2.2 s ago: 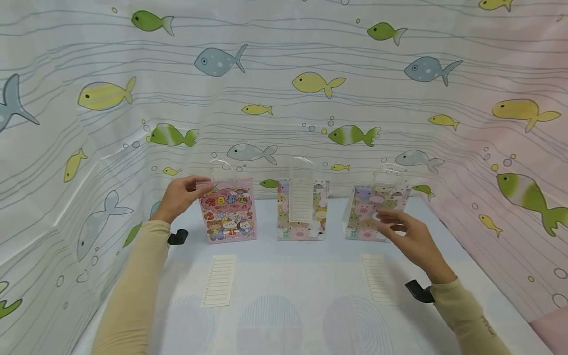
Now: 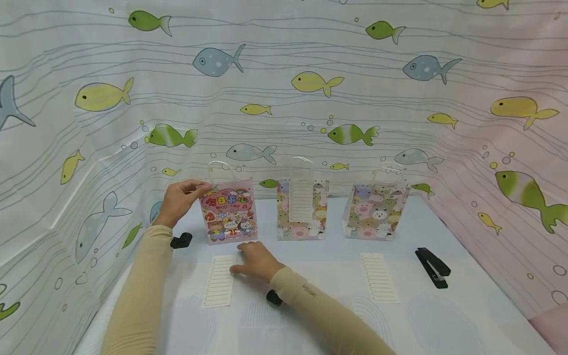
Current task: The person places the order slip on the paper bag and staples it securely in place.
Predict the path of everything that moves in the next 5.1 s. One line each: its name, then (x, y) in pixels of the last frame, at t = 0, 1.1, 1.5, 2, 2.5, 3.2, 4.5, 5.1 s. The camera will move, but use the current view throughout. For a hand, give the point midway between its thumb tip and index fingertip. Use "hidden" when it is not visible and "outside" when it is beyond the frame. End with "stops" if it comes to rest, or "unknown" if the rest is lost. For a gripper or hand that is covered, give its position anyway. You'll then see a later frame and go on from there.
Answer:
pink cartoon gift bag: (229, 210) (229, 210) (228, 210) (228, 210) (227, 212) (233, 222) stops
white lined order slip: (219, 280) (219, 280) (218, 283) (221, 275) (227, 240) (232, 222) (234, 217) (234, 216)
left hand: (203, 187) (203, 186) (203, 187) (202, 188) (201, 190) (208, 196) (214, 197) (213, 197)
right hand: (228, 261) (227, 263) (226, 269) (221, 254) (226, 226) (229, 205) (235, 195) (235, 191)

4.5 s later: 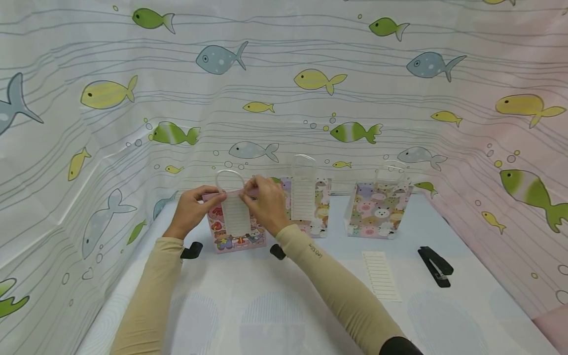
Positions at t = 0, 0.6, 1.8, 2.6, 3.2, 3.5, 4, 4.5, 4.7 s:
right hand: (238, 192) (238, 189) (239, 188) (241, 187) (257, 185) (271, 190) (323, 208) (357, 210) (376, 212)

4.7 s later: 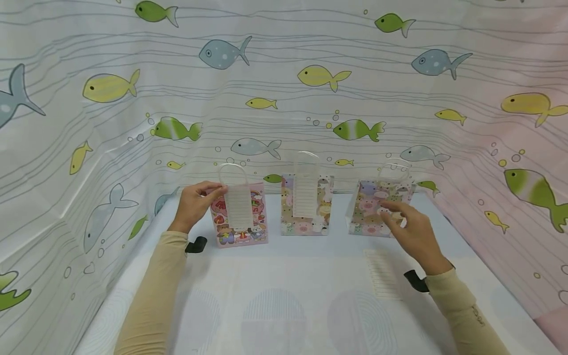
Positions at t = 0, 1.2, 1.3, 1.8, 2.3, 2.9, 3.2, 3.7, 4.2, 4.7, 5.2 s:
black stapler: (437, 265) (437, 265) (437, 265) (434, 266) (433, 265) (433, 265) (433, 263) (433, 264) (430, 257) (423, 233) (410, 208)
right hand: (378, 210) (436, 255) (437, 257) (436, 259) (430, 260) (433, 268) (433, 266) (434, 266) (431, 261) (426, 242) (409, 218)

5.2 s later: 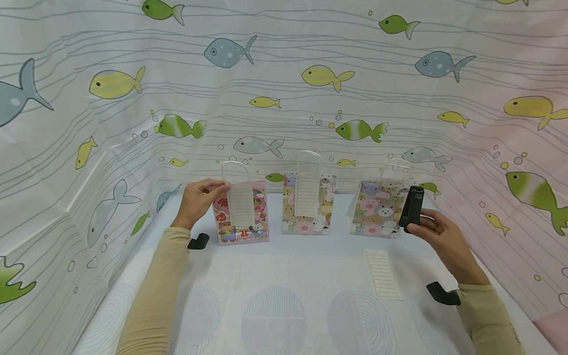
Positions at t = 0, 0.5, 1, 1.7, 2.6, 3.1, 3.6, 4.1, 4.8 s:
black stapler: (412, 208) (373, 190) (326, 171) (286, 149) (254, 148) (235, 158) (235, 165) (233, 169) (232, 169)
right hand: (410, 219) (368, 202) (319, 182) (278, 159) (247, 155) (229, 165) (227, 174) (226, 182) (225, 183)

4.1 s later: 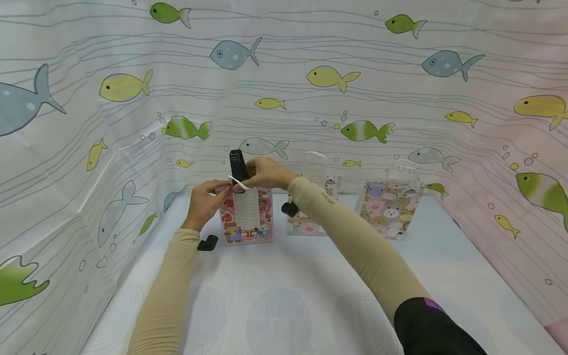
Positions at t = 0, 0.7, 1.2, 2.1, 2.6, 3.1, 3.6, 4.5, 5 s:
black stapler: (239, 170) (237, 170) (238, 171) (244, 161) (249, 148) (260, 147) (267, 165) (320, 207) (359, 216)
right hand: (231, 183) (231, 184) (231, 184) (234, 171) (239, 152) (254, 148) (262, 167) (317, 209) (356, 218)

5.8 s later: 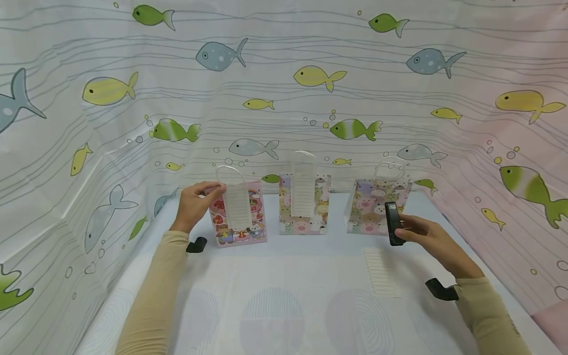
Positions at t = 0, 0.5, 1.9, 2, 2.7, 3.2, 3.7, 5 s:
black stapler: (394, 224) (416, 235) (429, 257) stops
left hand: (216, 188) (216, 188) (216, 188) (215, 188) (216, 188) (216, 185) (212, 167) (336, 209)
right hand: (393, 225) (417, 234) (432, 253) (431, 253) (436, 251) (435, 252) (435, 252) (416, 235)

